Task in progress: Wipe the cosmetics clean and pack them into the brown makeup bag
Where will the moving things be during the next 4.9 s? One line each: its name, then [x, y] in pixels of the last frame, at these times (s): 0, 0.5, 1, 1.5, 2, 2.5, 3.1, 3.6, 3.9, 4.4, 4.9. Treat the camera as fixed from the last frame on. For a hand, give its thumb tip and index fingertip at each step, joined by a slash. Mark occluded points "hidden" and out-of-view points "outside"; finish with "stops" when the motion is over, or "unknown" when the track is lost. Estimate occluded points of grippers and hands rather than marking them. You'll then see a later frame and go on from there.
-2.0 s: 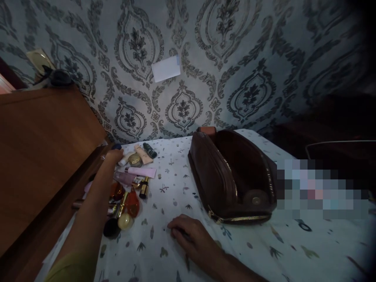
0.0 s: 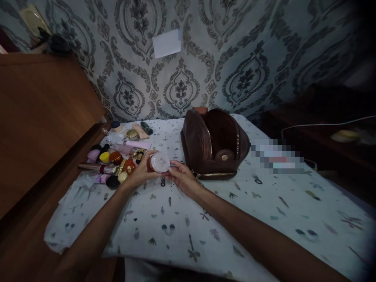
right hand: [167, 168]/[167, 163] [166, 169]/[165, 164] [166, 168]/[166, 159] [165, 169]/[165, 160] [168, 166]/[162, 164] [168, 166]/[163, 164] [165, 168]/[164, 164] [167, 167]/[164, 162] [169, 166]/[166, 165] [168, 167]/[165, 163] [160, 173]/[162, 159]

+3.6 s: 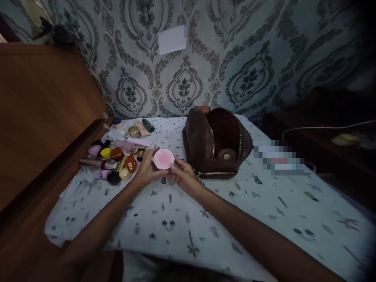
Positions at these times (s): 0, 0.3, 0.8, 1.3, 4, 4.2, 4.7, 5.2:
small round jar with pink lid: [163, 160] [164, 159] [163, 161] [164, 160] [218, 141] stops
left hand: [168, 170]/[161, 148] [169, 171]/[162, 150] [168, 170]/[159, 152] [167, 170]/[159, 151] [174, 175]/[176, 170] stops
right hand: [169, 164]/[166, 159] [172, 163]/[168, 162] [170, 164]/[168, 160] [162, 170]/[164, 156] unknown

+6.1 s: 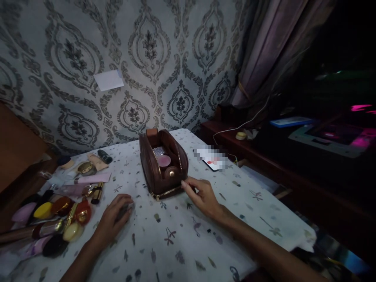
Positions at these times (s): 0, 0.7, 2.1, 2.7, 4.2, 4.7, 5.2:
translucent pink bottle with silver cap: [73, 190] [73, 190] hidden hidden [53, 193] [53, 195] [72, 194]
left hand: [130, 209]/[133, 205] [130, 208]/[133, 206] [83, 192]/[94, 187] [80, 194]/[92, 186] [47, 195]/[35, 194] [34, 199]/[31, 194] [58, 200]/[45, 191]
right hand: [182, 181]/[188, 193] [158, 198]/[154, 200] [129, 213]/[130, 219] stops

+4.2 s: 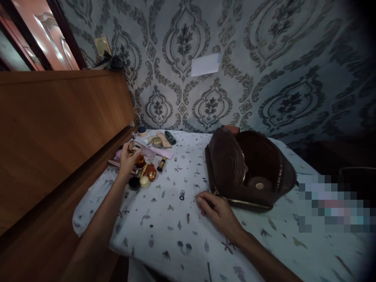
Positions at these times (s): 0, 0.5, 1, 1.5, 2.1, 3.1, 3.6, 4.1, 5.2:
translucent pink bottle with silver cap: [143, 150] [143, 151] [156, 157] [165, 165] [161, 174] [162, 172] [160, 171] [160, 174] [290, 180]
left hand: [142, 149]/[135, 146] [138, 148]/[134, 145] [151, 156]/[144, 147] [157, 162]/[153, 151] [154, 158]/[157, 153] [152, 156]/[155, 156] [152, 158]/[152, 156] [153, 157]/[156, 152] [259, 218]/[349, 250]
right hand: [198, 198]/[196, 204] [197, 198]/[196, 204] [196, 197]/[195, 203] [176, 167]/[174, 165] [167, 179]/[164, 180] [172, 177]/[168, 181] [169, 179]/[167, 180] [169, 181]/[164, 185] [320, 195]/[272, 202]

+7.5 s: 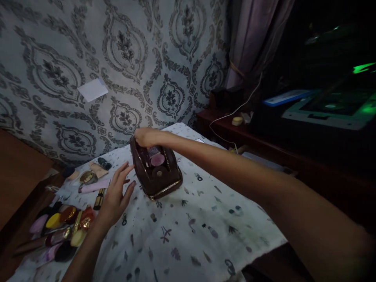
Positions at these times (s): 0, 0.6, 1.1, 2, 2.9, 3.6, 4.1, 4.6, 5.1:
frosted jar with gold lid: [89, 179] [89, 179] [89, 179] [88, 179] [100, 186] [112, 195] [113, 196] stops
left hand: [134, 182]/[135, 167] [126, 202]/[132, 198] [115, 209]/[123, 204] [85, 181]/[82, 174] [82, 191]/[91, 180] [95, 205]/[101, 191] [97, 205]/[102, 190] stops

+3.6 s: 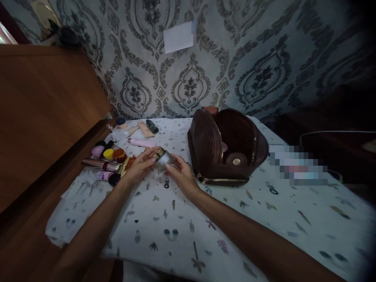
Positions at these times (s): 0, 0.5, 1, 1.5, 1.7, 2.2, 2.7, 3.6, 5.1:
left hand: [157, 159]/[160, 148] [158, 159]/[160, 148] [158, 158]/[161, 148] [158, 159]/[160, 149] [159, 160]/[161, 149] [159, 161]/[160, 148] [158, 158]/[161, 152] [161, 162]/[162, 145] [238, 158]/[234, 149]
right hand: [166, 164]/[168, 155] [163, 168]/[171, 152] [163, 170]/[171, 153] [162, 169]/[170, 153] [162, 169]/[169, 154] [163, 167]/[171, 156] [162, 170]/[171, 154] [165, 170]/[172, 154] [246, 188]/[238, 174]

